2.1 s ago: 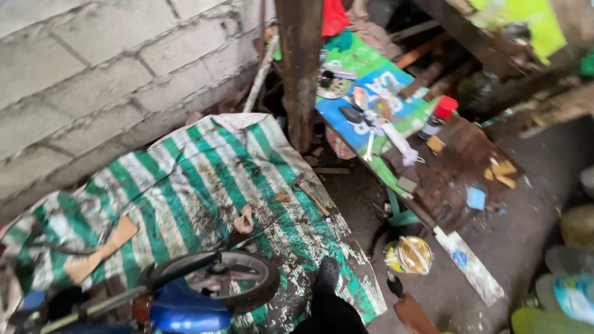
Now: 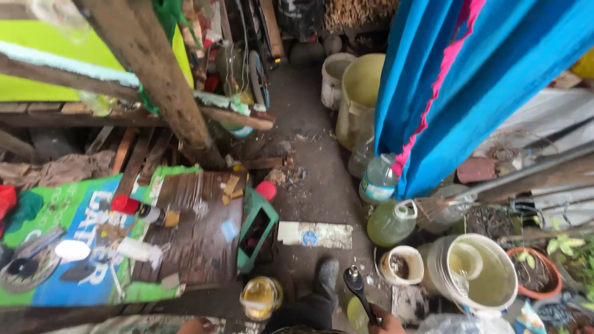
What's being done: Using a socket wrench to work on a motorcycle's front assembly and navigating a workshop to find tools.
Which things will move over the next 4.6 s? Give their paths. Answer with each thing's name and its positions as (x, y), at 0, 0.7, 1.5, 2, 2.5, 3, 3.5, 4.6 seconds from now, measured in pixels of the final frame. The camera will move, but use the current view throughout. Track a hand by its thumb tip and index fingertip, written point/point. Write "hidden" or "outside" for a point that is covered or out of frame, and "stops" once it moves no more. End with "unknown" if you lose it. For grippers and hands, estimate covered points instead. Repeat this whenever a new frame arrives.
black ratchet wrench: (362, 299) (367, 97) hidden hidden outside outside outside outside
left hand: (224, 324)/(216, 326) (329, 135)/(327, 139) (301, 40)/(300, 47) (267, 2)/(266, 8) outside/(225, 1) outside outside outside
right hand: (371, 323)/(363, 305) (375, 108)/(370, 97) unknown

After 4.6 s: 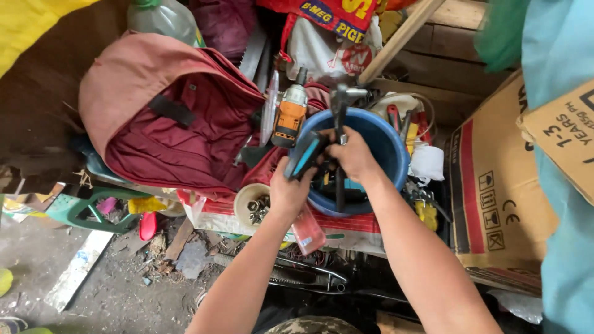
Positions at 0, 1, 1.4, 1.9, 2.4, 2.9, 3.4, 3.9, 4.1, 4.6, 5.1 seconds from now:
black ratchet wrench: (340, 141) (372, 113) (348, 150) (217, 308) outside outside outside outside outside outside outside
black and teal tool case: (304, 155) (348, 103) (299, 176) (245, 208) hidden hidden hidden hidden hidden hidden hidden
chrome socket: (357, 93) (412, 71) (358, 88) (201, 277) outside outside outside outside outside outside outside
dark metal socket: hidden (281, 195) (221, 288) (119, 329) hidden hidden hidden outside outside outside outside
left hand: (317, 169)/(300, 168) (288, 197)/(280, 190) (225, 302)/(225, 289) (112, 333)/(123, 310) outside outside outside outside outside outside outside
right hand: (321, 150)/(325, 140) (355, 114)/(354, 108) (334, 159)/(326, 141) (216, 328)/(219, 311) outside outside outside outside outside outside outside

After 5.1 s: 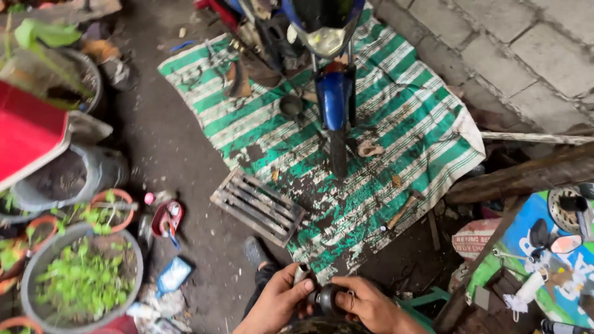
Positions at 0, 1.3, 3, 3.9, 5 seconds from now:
black ratchet wrench: (329, 301) (388, 148) (361, 94) (333, 66) (333, 62)
chrome socket: (302, 273) (358, 114) hidden hidden hidden
left hand: (314, 281)/(311, 284) (369, 116)/(368, 125) (316, 143)/(312, 146) (314, 63)/(315, 57) (318, 66)/(316, 63)
right hand: (339, 287)/(331, 286) (398, 162)/(388, 173) (365, 113)/(369, 104) (344, 76)/(345, 70) (354, 64)/(354, 61)

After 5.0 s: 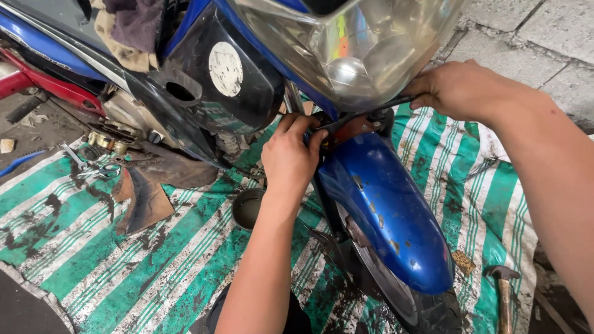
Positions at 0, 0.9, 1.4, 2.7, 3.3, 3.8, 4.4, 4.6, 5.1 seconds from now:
black ratchet wrench: (357, 113) (374, 136) (373, 118) (380, 122) (372, 108) (355, 147) (372, 111) (369, 105) (359, 140)
left hand: (323, 132)/(316, 127) (332, 139)/(314, 114) (330, 134)/(307, 108) (329, 132)/(317, 109) (332, 132)/(317, 106) (325, 134)/(319, 107) (331, 131)/(317, 107) stops
right hand: (414, 103)/(404, 98) (411, 173)/(419, 142) (414, 126)/(430, 113) (437, 129)/(444, 120) (426, 103)/(426, 97) (392, 187)/(386, 171) (431, 106)/(430, 101) (420, 94)/(415, 91) (416, 177)/(420, 170)

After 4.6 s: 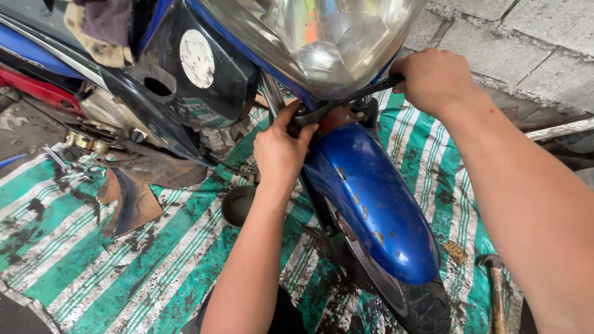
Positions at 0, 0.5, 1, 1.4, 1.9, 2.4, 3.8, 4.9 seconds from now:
black ratchet wrench: (351, 98) (341, 134) (349, 126) (349, 100) (334, 143) (354, 109) (342, 101) (347, 103)
left hand: (314, 126)/(297, 101) (312, 128)/(295, 105) (314, 127)/(294, 108) (316, 127)/(295, 108) (304, 134)/(295, 106) (315, 127)/(294, 107) (307, 134)/(293, 107) (307, 133)/(294, 108)
right hand: (402, 85)/(398, 83) (398, 169)/(402, 163) (419, 129)/(426, 145) (399, 92)/(404, 88) (388, 177)/(380, 176) (423, 94)/(425, 101) (395, 87)/(390, 85) (395, 93)/(393, 89)

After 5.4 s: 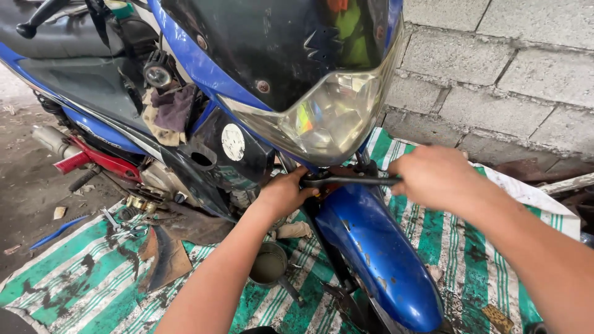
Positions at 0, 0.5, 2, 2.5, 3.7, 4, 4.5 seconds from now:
black ratchet wrench: (351, 180) (348, 183) (343, 187) (349, 165) (346, 169) (349, 186) (349, 181)
left hand: (315, 193)/(307, 172) (320, 193)/(307, 171) (317, 193)/(310, 181) (318, 191)/(307, 181) (301, 203)/(300, 171) (300, 199)/(291, 194) (310, 198)/(301, 183)
right hand: (391, 195)/(396, 186) (391, 204)/(398, 196) (382, 212)/(391, 199) (387, 162)/(388, 158) (389, 169)/(395, 166) (388, 201)/(402, 202) (389, 190)/(395, 182)

